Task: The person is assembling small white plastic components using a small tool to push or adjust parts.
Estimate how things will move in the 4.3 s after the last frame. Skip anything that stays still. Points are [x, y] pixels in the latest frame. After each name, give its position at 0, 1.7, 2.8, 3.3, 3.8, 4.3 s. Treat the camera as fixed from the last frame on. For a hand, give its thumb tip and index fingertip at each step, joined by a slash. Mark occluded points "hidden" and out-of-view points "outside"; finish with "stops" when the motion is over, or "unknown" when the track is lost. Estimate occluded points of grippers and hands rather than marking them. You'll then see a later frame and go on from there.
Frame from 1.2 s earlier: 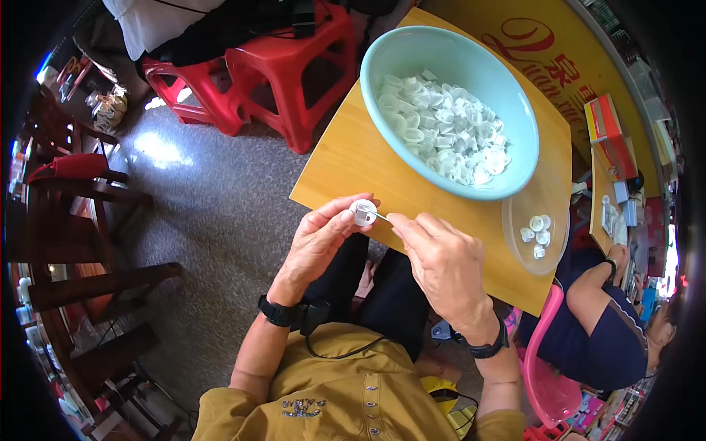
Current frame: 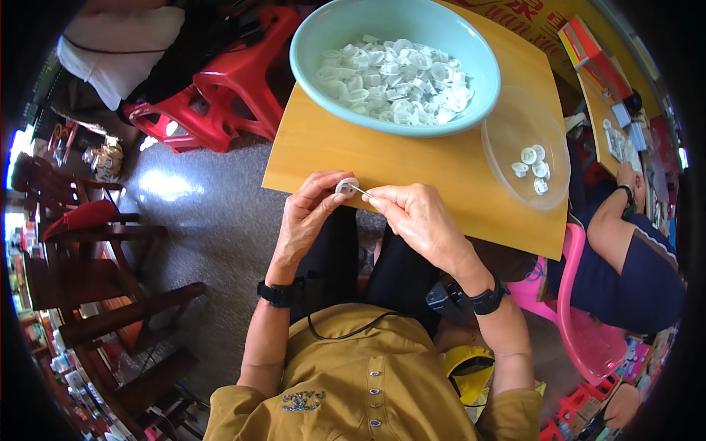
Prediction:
small screwdriver with black handle: [368, 195] hidden [398, 188] [393, 183] stops
small round white plastic component: [347, 187] hidden [368, 168] [370, 173] stops
left hand: [344, 195]/[349, 177] [300, 164]/[303, 148] [361, 174]/[368, 158] [363, 180]/[370, 162] stops
right hand: [376, 199]/[381, 208] [323, 186]/[320, 190] [411, 209]/[406, 187] [406, 209]/[406, 178] [409, 210]/[400, 177] [411, 211]/[404, 178]

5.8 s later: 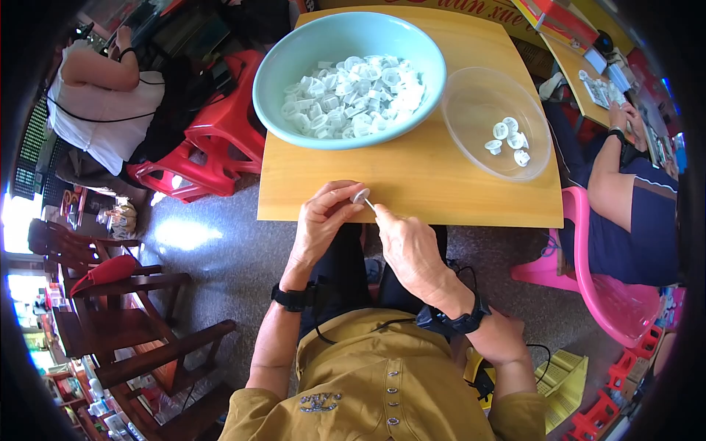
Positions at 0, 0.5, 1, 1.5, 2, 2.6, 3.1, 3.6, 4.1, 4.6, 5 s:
small screwdriver with black handle: [374, 208] [387, 202] [419, 187] [451, 173] [480, 161] [473, 147] [397, 190] [392, 207] [386, 206] [394, 199] [400, 195]
small round white plastic component: [361, 196] [357, 192] [443, 147] [477, 111] stops
small round white plastic component: hidden hidden hidden hidden hidden [317, 89] [367, 206] stops
left hand: [357, 207]/[362, 188] [355, 201]/[358, 183] [445, 154]/[445, 138] [432, 139]/[437, 113] [306, 110]/[307, 96] [310, 108]/[310, 98] [357, 219]/[359, 206] [359, 221]/[356, 199] [359, 219]/[356, 191] [359, 215]/[361, 188] [354, 206]/[358, 189]
right hand: [382, 231]/[381, 209] [396, 215]/[390, 208] [405, 188]/[410, 189] [407, 187]/[408, 190] [468, 155]/[475, 142] [464, 153]/[465, 163] [377, 204]/[386, 213] [379, 214]/[392, 218] [374, 219]/[378, 224] [377, 207]/[384, 200] [377, 208]/[381, 198]

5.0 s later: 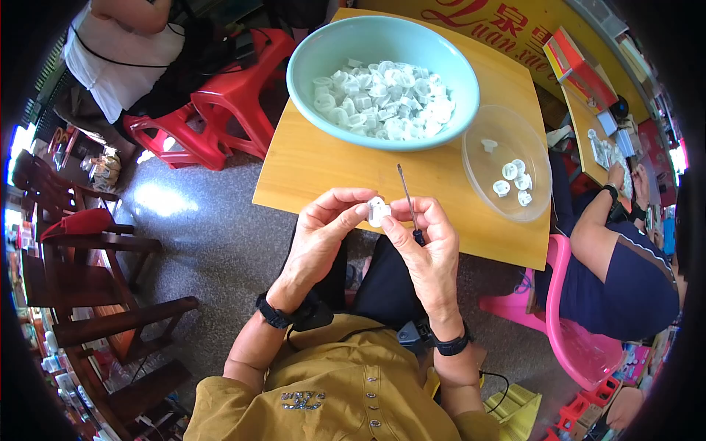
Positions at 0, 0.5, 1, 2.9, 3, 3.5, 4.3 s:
left hand: [362, 210]/[368, 194] [360, 210]/[364, 194] [365, 210]/[369, 196] [373, 209]/[370, 185] [373, 212]/[371, 187] [374, 225]/[375, 194] [362, 210]/[368, 184]

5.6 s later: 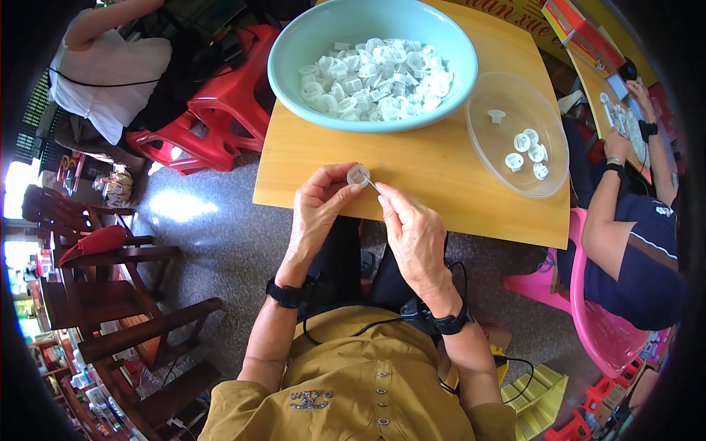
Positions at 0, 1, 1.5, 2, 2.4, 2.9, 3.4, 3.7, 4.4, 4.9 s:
small screwdriver with black handle: [377, 189] [378, 194] [375, 190] [380, 195] [376, 193] [377, 189] [400, 189] [395, 185] [374, 197] [373, 199]
small round white plastic component: [357, 176] [363, 184] [364, 182] [364, 181] [364, 183] [366, 181] [375, 198] [372, 195] [354, 180] [353, 182]
left hand: [357, 188]/[354, 166] [360, 193]/[361, 175] [359, 190]/[360, 175] [360, 190]/[361, 172] [360, 191]/[362, 173] [363, 188]/[363, 172] [363, 203]/[373, 177] [367, 209]/[368, 175] [351, 191]/[352, 169] [349, 194]/[350, 172]
right hand: [386, 201]/[382, 188] [389, 217]/[387, 197] [391, 213]/[390, 197] [388, 205]/[384, 193] [386, 215]/[385, 193] [389, 210]/[389, 185] [390, 199]/[396, 204] [386, 198]/[386, 209] [383, 211]/[379, 196] [380, 210]/[376, 197]

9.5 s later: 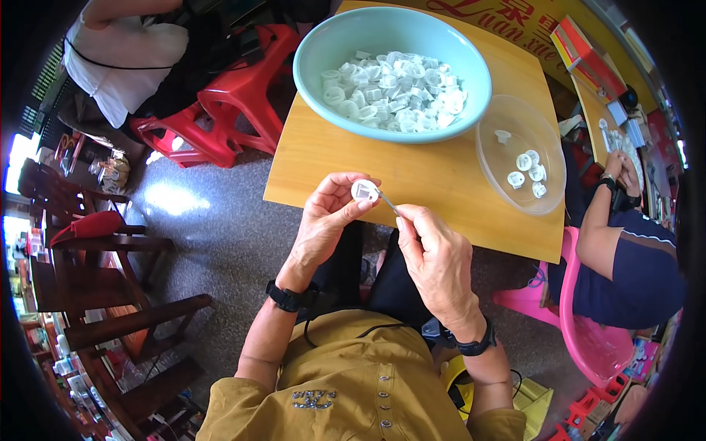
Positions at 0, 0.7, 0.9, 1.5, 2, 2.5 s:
small screwdriver with black handle: [395, 211] [394, 205] [394, 206] [391, 207] [424, 199] hidden
small round white plastic component: [365, 193] [379, 194] [379, 194] [379, 193] [403, 189] [545, 192]
left hand: [368, 203]/[363, 180] [374, 204]/[374, 185] [373, 203]/[376, 187] [374, 202]/[374, 186] [395, 198]/[390, 174] [513, 194]/[527, 159]
right hand: [403, 221]/[406, 212] [403, 221]/[406, 213] [403, 222]/[401, 213] [396, 221]/[394, 210] [427, 209]/[425, 205] [442, 217]/[442, 213]

